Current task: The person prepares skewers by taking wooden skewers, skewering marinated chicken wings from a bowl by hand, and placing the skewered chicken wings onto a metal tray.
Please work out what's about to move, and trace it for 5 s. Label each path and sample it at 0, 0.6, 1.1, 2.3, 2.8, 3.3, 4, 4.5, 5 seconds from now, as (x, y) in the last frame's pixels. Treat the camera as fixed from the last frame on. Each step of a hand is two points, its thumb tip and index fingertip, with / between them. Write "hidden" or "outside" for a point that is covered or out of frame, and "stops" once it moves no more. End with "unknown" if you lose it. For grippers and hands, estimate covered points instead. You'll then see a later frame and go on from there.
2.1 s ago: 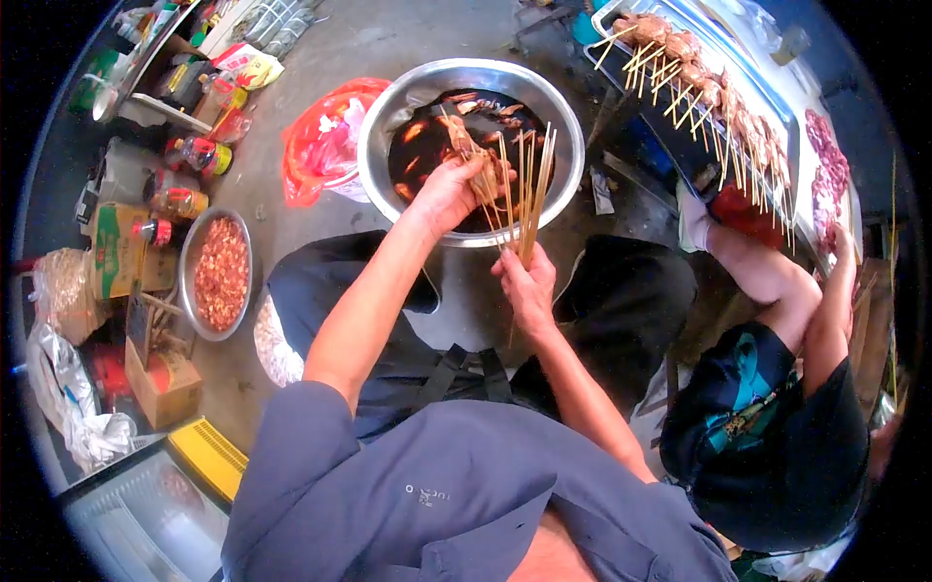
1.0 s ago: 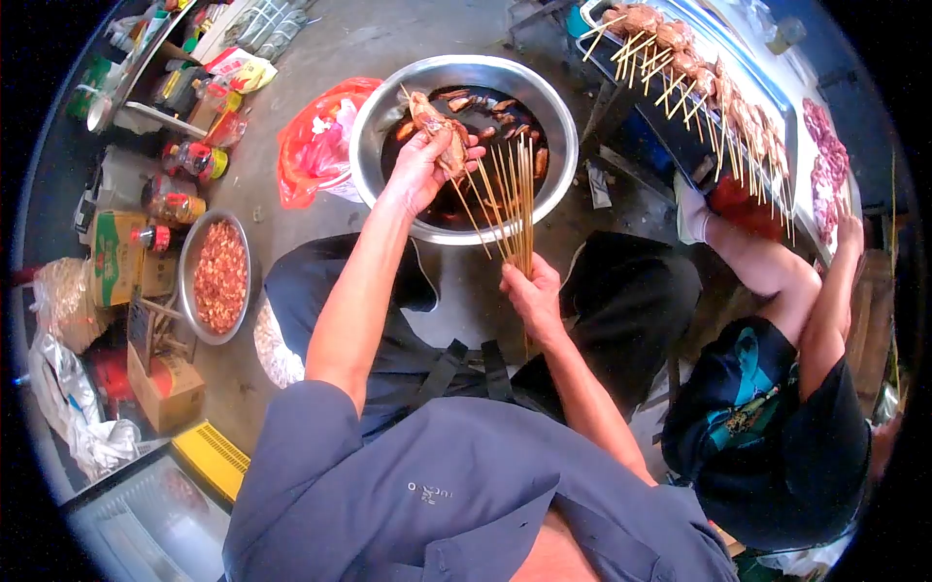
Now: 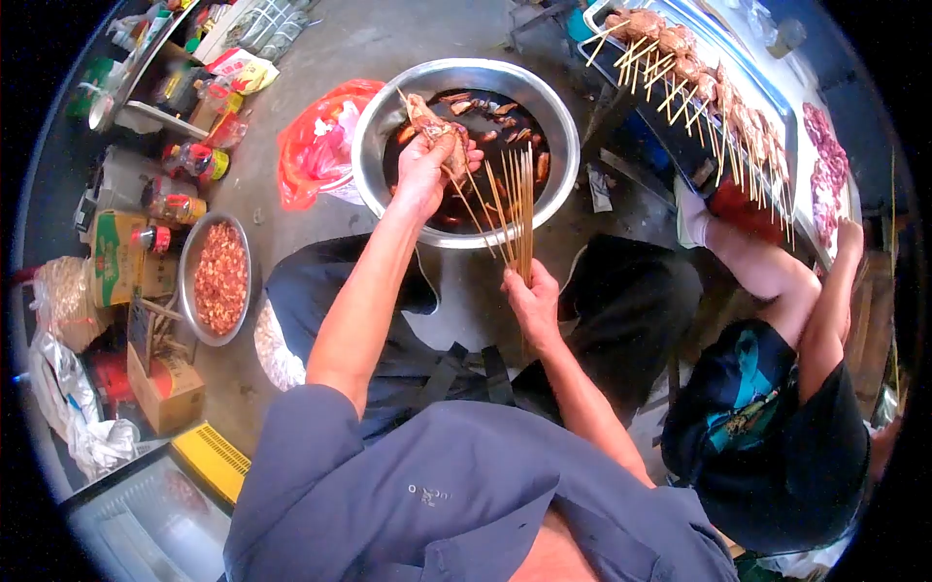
skewered chicken wings: (440, 137) (459, 151) (437, 145) (454, 169) (454, 171) (476, 190) (480, 190) (486, 182) (477, 192)
left hand: (452, 134)/(461, 131) (469, 149)/(477, 151) (449, 139)/(457, 140) (440, 135)/(453, 133) (444, 136)/(458, 139) (475, 167)/(481, 163) (480, 165)/(484, 162) (489, 163)/(494, 161) (479, 165)/(489, 166)
right hand: (508, 273)/(508, 274) (504, 276)/(504, 278) (509, 273)/(507, 274) (510, 272)/(511, 275) (506, 274)/(508, 273) (507, 263)/(507, 265) (508, 260)/(507, 263) (503, 257)/(504, 254) (489, 279)/(487, 279)

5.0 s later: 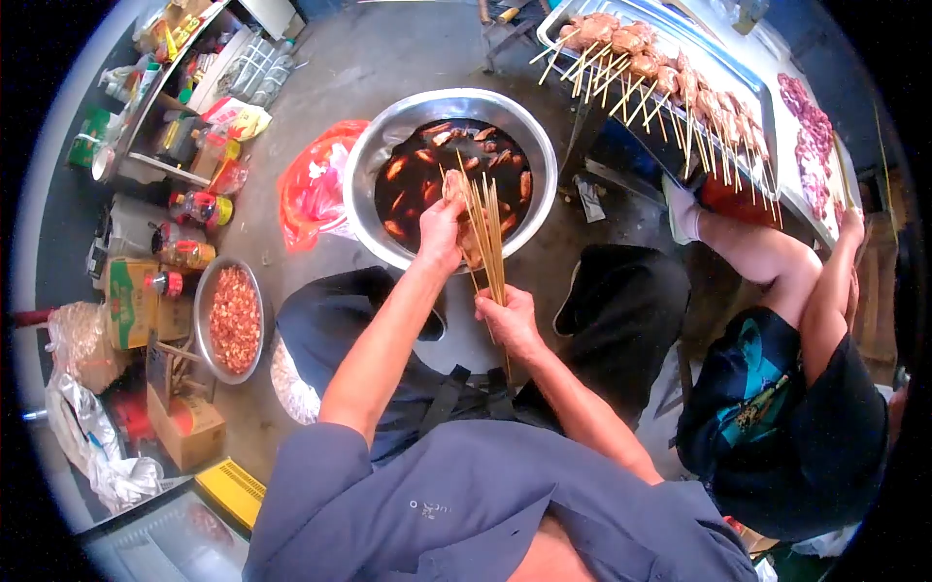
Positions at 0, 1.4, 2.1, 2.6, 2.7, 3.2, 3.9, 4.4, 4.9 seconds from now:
bundle of wooden skewers: (491, 262) (483, 248) (471, 257) (505, 265) (504, 269) (512, 265) (524, 267) (530, 266) (536, 266)
skewered chicken wings: (462, 218) (441, 72) (663, 34) hidden hidden hidden hidden hidden hidden
marinated chicken wing: hidden hidden hidden hidden hidden hidden hidden (460, 228) (479, 198)
left hand: (460, 193)/(470, 192) (456, 79)/(455, 70) (672, 34)/(666, 24) (409, 201)/(402, 191) (408, 212)/(403, 199) (428, 222)/(430, 212) (455, 236)/(454, 226) (475, 212)/(465, 199) (478, 202)/(479, 177)
right hand: (480, 300)/(479, 301) (485, 288)/(478, 292) (483, 299)/(480, 307) (500, 293)/(500, 286) (500, 295)/(500, 287) (500, 295)/(505, 293) (507, 289)/(511, 288) (512, 282)/(515, 286) (521, 282)/(520, 285)

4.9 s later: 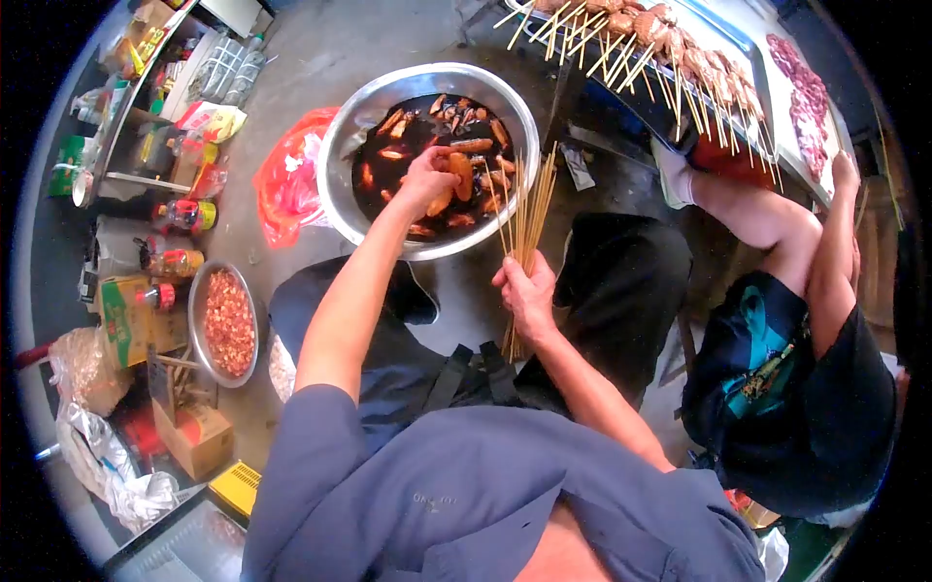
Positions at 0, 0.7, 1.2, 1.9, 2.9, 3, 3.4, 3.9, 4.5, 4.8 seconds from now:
bundle of wooden skewers: (523, 242) (512, 248) (501, 245) (495, 250) (499, 243) (500, 240) (499, 248) (516, 237) (521, 240) (511, 243)
marinated chicken wing: (459, 175) (425, 181) (439, 178) (424, 167) (459, 185) (462, 186) (442, 174) (480, 195) (486, 199) (478, 202)
marinated chicken wing: hidden hidden hidden hidden hidden hidden hidden hidden (458, 182) (436, 157)
left hand: (457, 179)/(457, 153) (426, 173)/(426, 161) (435, 169)/(438, 162) (424, 161)/(428, 158) (465, 185)/(468, 180) (470, 190)/(472, 182) (449, 177)/(454, 170) (441, 200)/(441, 183) (453, 194)/(456, 192) (438, 172)/(442, 160)
right hand: (508, 259)/(507, 263) (497, 264)/(497, 264) (488, 265)/(488, 269) (484, 271)/(486, 274) (486, 261)/(486, 264) (487, 254)/(488, 256) (486, 266)/(487, 268) (499, 250)/(500, 254) (505, 257)/(505, 259) (499, 260)/(499, 264)

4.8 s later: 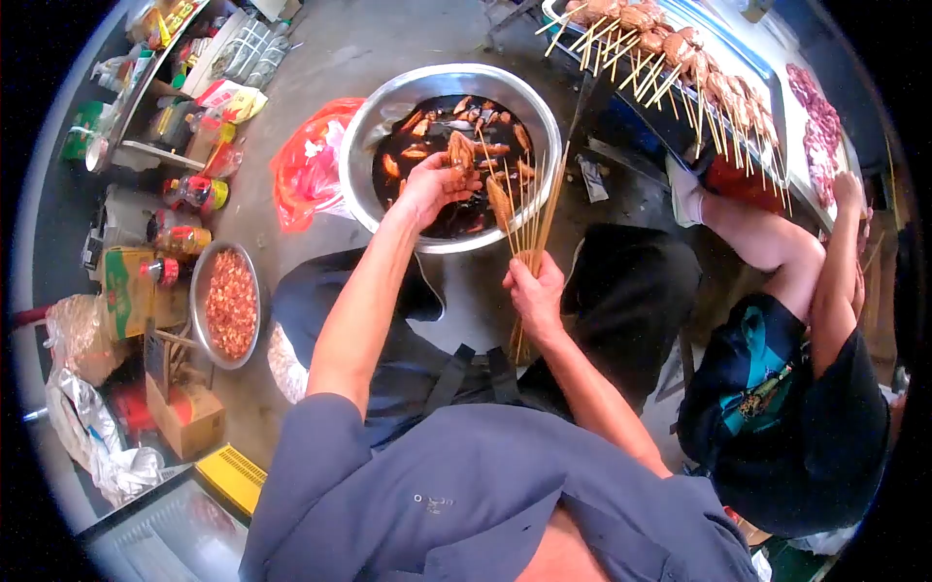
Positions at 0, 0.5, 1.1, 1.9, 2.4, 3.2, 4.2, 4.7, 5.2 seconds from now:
bundle of wooden skewers: (529, 244) (514, 248) (514, 250) (519, 249) (520, 251) (521, 252) (504, 251) (509, 252) (512, 252)
marinated chicken wing: (499, 202) (480, 211) (480, 211) (485, 210) (488, 209) (489, 211) (465, 217) (473, 216) (479, 219)
marinated chicken wing: (460, 154) (437, 158) (418, 152) (433, 180) hidden hidden hidden hidden hidden
marinated chicken wing: hidden hidden hidden hidden hidden (452, 169) (424, 145) (452, 164) (464, 170)
left hand: (462, 169)/(466, 158) (434, 149)/(446, 144) (429, 159)/(430, 150) (437, 174)/(425, 173) (433, 230)/(429, 218) (450, 169)/(454, 162) (419, 136)/(430, 135) (453, 159)/(458, 157) (466, 166)/(473, 162)
right hand: (515, 260)/(515, 264) (501, 268)/(502, 272) (502, 269)/(502, 273) (507, 266)/(507, 270) (507, 267)/(507, 270) (508, 265)/(508, 269) (494, 274)/(494, 277) (496, 270)/(496, 274) (497, 262)/(497, 266)

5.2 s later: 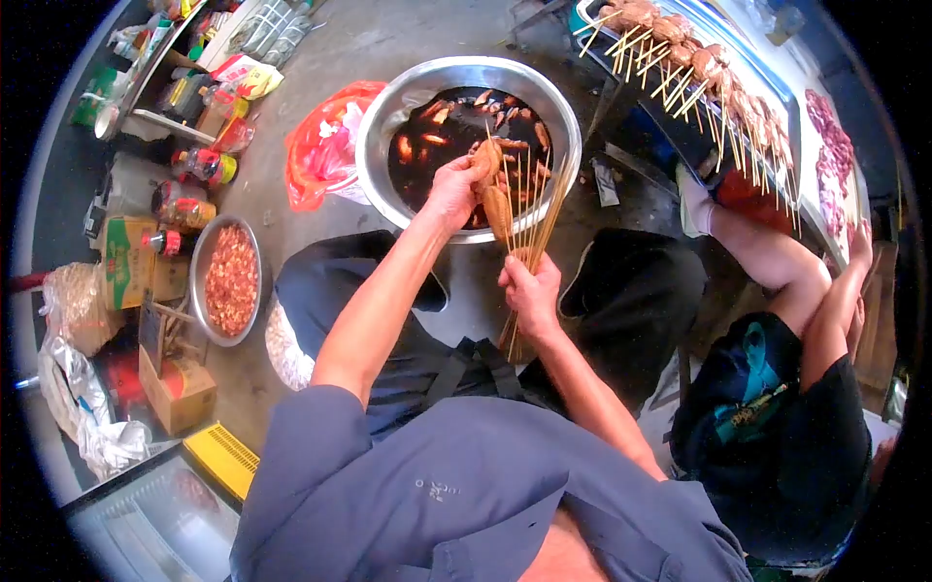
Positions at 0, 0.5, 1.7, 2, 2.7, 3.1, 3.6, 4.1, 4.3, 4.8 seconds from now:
bundle of wooden skewers: (527, 247) (523, 223) (521, 245) (524, 242) (535, 242) (540, 239) (539, 240) (533, 238) stops
marinated chicken wing: (497, 212) (499, 189) (454, 157) (459, 157) (475, 167) (498, 191) (493, 191) (481, 195) stops
marinated chicken wing: (485, 162) (479, 141) (427, 120) (428, 122) (442, 129) (475, 148) (468, 141) (454, 144) stops
left hand: (488, 158)/(494, 155) (498, 169)/(504, 169) (457, 145)/(459, 139) (461, 147)/(461, 138) (479, 162)/(481, 156) (506, 188)/(509, 179) (478, 150)/(490, 160) (455, 134)/(472, 139) (449, 132)/(463, 133) (448, 130)/(460, 132)
right hand: (511, 257)/(510, 260) (504, 239)/(502, 237) (508, 263)/(506, 266) (511, 260)/(514, 260) (515, 260)/(518, 260) (519, 256)/(521, 256) (521, 257)/(521, 259) stops

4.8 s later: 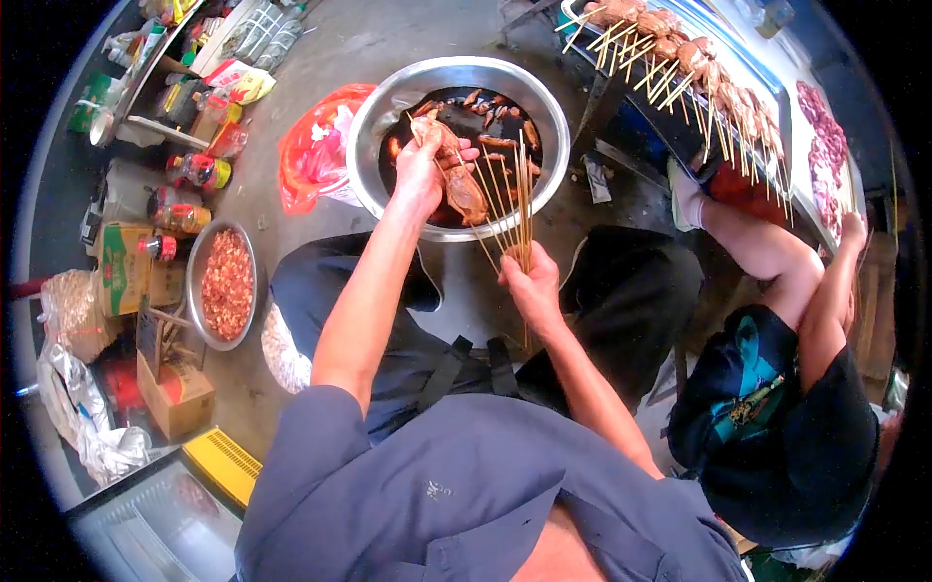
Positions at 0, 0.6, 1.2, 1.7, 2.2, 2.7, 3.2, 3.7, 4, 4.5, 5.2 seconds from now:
bundle of wooden skewers: (520, 237) (522, 240) (528, 244) (532, 223) (524, 227) (528, 227) (590, 256) (556, 323) (562, 331) (561, 335) (535, 301)
marinated chicken wing: (465, 195) (469, 201) (493, 228) (496, 215) (511, 26) hidden hidden hidden hidden hidden hidden
marinated chicken wing: (435, 140) (446, 149) (481, 179) (483, 162) outside hidden hidden hidden hidden hidden hidden
single wooden skewer: hidden hidden hidden hidden hidden hidden (552, 320) (552, 320) (552, 320) (552, 320) (536, 283)
left hand: (435, 129)/(448, 132) (455, 144)/(463, 147) (491, 180)/(497, 180) (499, 188)/(503, 175) (543, 0)/outside (707, 32)/(686, 11) (441, 88)/(443, 91) (453, 113)/(456, 111) (427, 130)/(429, 125) (394, 128)/(401, 126) (396, 114)/(403, 109)
right hand: (506, 259)/(508, 261) (505, 262)/(508, 263) (506, 258)/(508, 258) (514, 240)/(513, 241) (510, 257)/(506, 261) (512, 256)/(512, 262) (567, 257)/(565, 260) (545, 329)/(545, 333) (547, 336)/(554, 342) (545, 340)/(548, 343) (523, 303)/(524, 309)

